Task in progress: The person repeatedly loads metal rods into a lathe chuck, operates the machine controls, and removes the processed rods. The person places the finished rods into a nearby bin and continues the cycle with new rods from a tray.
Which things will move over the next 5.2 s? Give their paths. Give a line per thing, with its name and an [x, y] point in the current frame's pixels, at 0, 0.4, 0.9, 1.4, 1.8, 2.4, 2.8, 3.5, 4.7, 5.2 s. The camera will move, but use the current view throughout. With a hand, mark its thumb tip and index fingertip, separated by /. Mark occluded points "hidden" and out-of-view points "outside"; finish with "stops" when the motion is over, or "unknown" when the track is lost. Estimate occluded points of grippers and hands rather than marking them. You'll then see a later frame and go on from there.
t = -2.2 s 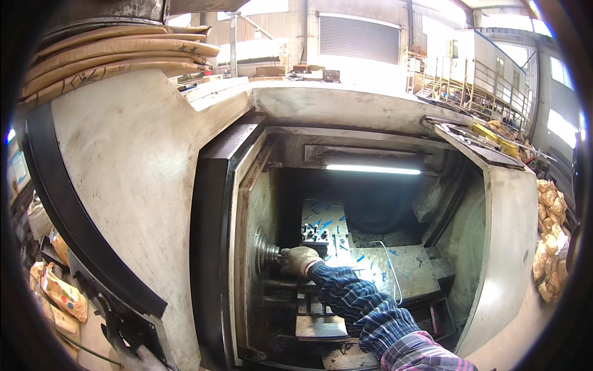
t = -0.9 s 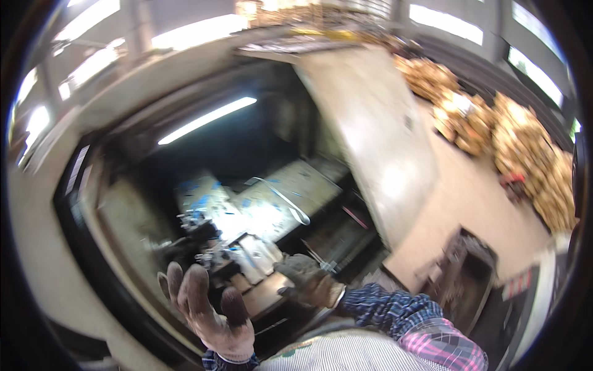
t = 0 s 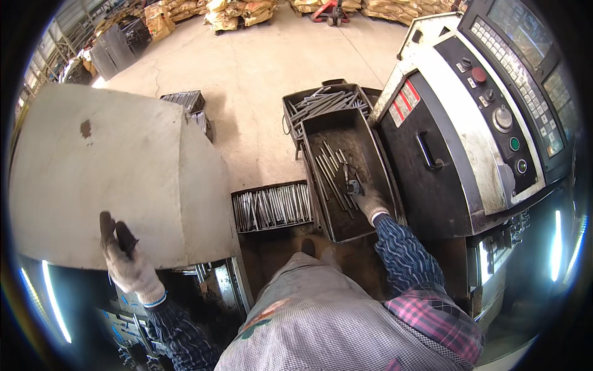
blue micrometer: [353, 184] [348, 175] [336, 162] [344, 151] stops
small bunch of steel rods: hidden hidden hidden hidden hidden [335, 181] [332, 182] [331, 180] [428, 249] [486, 300]
left hand: [117, 230]/[105, 220] [115, 251]/[99, 229] [110, 255]/[97, 233] [106, 253]/[94, 235] [106, 255]/[93, 236] [112, 261]/[93, 236] [108, 252]/[96, 235] [109, 253]/[96, 232] [149, 227]/[136, 202] [248, 213]/[246, 182]
right hand: [353, 196]/[362, 186] [353, 190]/[358, 181] [337, 169]/[342, 166] [344, 155]/[347, 151] [353, 179]/[363, 173] [326, 202]/[339, 185] [332, 196]/[340, 186] [331, 198]/[337, 185] [413, 285]/[411, 264] [473, 309]/[476, 301]

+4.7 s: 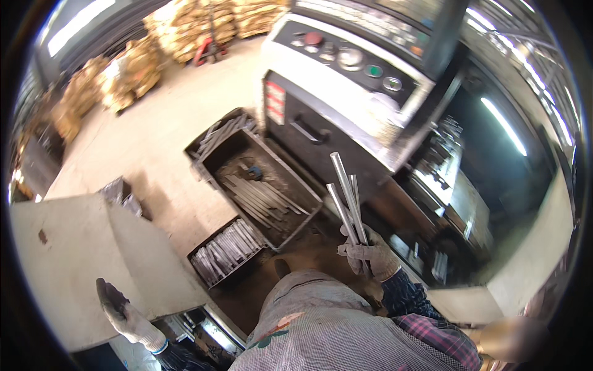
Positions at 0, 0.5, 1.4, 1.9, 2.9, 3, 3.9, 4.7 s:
small bunch of steel rods: [350, 211] [453, 219] [438, 176] [440, 196] stops
steel rod: hidden hidden [446, 171] [446, 191] [451, 164] [450, 165] [469, 220] [455, 248]
left hand: [119, 301]/[100, 283] [177, 255]/[162, 230] [372, 148]/[362, 134] [421, 158]/[426, 146] [416, 157]/[421, 146] [416, 157]/[420, 145] [469, 191]/[471, 176] [447, 155]/[445, 155]
right hand: [353, 249]/[344, 232] [446, 234]/[446, 226] [442, 178]/[442, 179] [437, 201]/[439, 198] [453, 177]/[455, 175] [453, 178]/[455, 176] [467, 227]/[465, 226] [454, 258]/[450, 259]

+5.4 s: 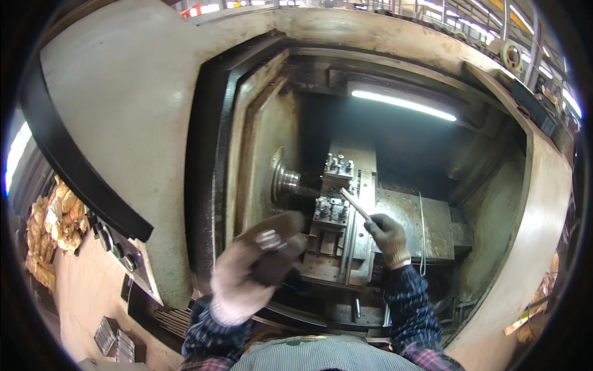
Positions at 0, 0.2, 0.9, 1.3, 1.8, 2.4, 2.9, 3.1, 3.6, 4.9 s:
steel rod: [357, 206] [327, 187] [315, 188] [324, 188] [303, 185] [303, 180] hidden hidden hidden hidden
steel rod: [269, 240] [150, 296] [111, 270] [119, 281] [123, 270] [150, 293] [238, 338] [221, 361] outside hidden
left hand: [287, 257]/[280, 225] [157, 304]/[153, 271] [118, 264]/[108, 245] [121, 267]/[109, 254] [125, 265]/[114, 252] [155, 290]/[144, 275] [239, 336]/[238, 322] [223, 364]/[215, 352] outside unknown
right hand: [367, 225]/[369, 220] [339, 194]/[344, 189] [332, 194]/[334, 187] [350, 197]/[355, 195] [300, 197]/[310, 181] [297, 192]/[308, 175] [293, 189]/[293, 168] [290, 176]/[292, 155] outside/[200, 370] unknown

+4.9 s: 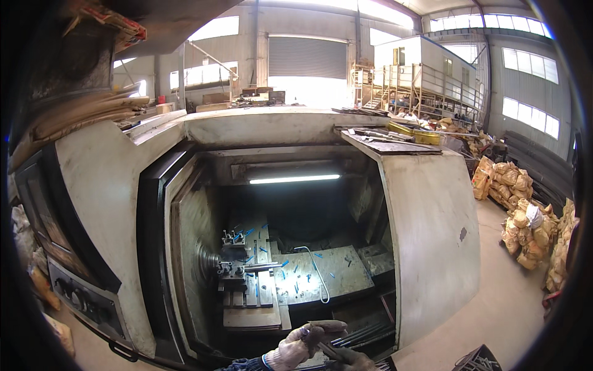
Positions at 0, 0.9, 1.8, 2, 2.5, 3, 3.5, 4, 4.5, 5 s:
steel rod: hidden [217, 258] [224, 263] [227, 266] [256, 262] [272, 259] hidden hidden hidden hidden
steel rod: [326, 349] [311, 331] [346, 349] [342, 344] [335, 338] [262, 264] [241, 263] [237, 265] [221, 263] [221, 264]
left hand: [316, 330]/[338, 323] [275, 299]/[293, 311] [257, 266]/[262, 264] [267, 268]/[274, 264] [297, 264]/[301, 245] [153, 317]/[128, 297] [101, 320]/[82, 311] [100, 324]/[84, 318] [99, 323]/[84, 316] [105, 315]/[93, 310]
right hand: [329, 364]/[328, 346] [319, 344]/[323, 338] [352, 366]/[352, 361] [347, 364]/[348, 359] [343, 353]/[344, 348] [282, 277]/[288, 275] [258, 264]/[262, 261] [248, 266]/[257, 262] [224, 275]/[228, 265] [225, 273]/[229, 265]

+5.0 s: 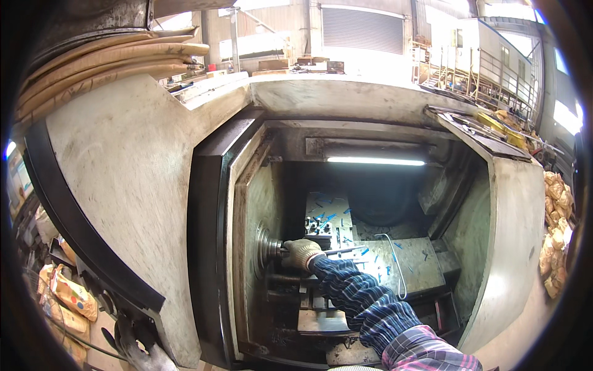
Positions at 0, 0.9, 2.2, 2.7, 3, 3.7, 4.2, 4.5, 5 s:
left hand: [140, 326]/[125, 322] [331, 320]/[314, 297] [459, 311]/[473, 287] [466, 320]/[467, 285] [465, 324]/[469, 289] [451, 302]/[464, 286] [463, 305]/[472, 295] [461, 307]/[471, 297] [463, 308]/[479, 300]
right hand: [286, 261]/[290, 251] [349, 347]/[361, 326] outside outside outside outside outside outside outside

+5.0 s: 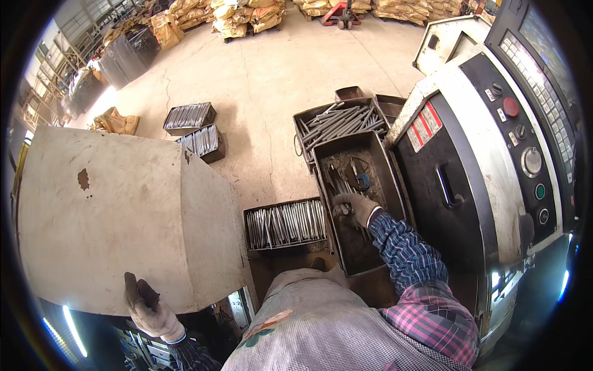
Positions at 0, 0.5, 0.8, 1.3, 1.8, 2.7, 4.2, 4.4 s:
large bunch of steel rods: [343, 196] [365, 236] [400, 268] [440, 319] [482, 330] [443, 348] [461, 350] [461, 350]
left hand: [139, 288]/[125, 276] [143, 281]/[129, 270] [153, 278]/[136, 265] [211, 286]/[196, 259] [469, 299]/[482, 281] [512, 285]/[522, 278] [531, 314]/[543, 307] [542, 293]/[551, 279]
right hand: [338, 202]/[338, 205] [356, 277]/[355, 264] [372, 315]/[379, 297] [400, 356]/[412, 338] [455, 352]/[462, 344] [440, 342]/[437, 346] [446, 358]/[446, 358] [446, 360]/[446, 359]

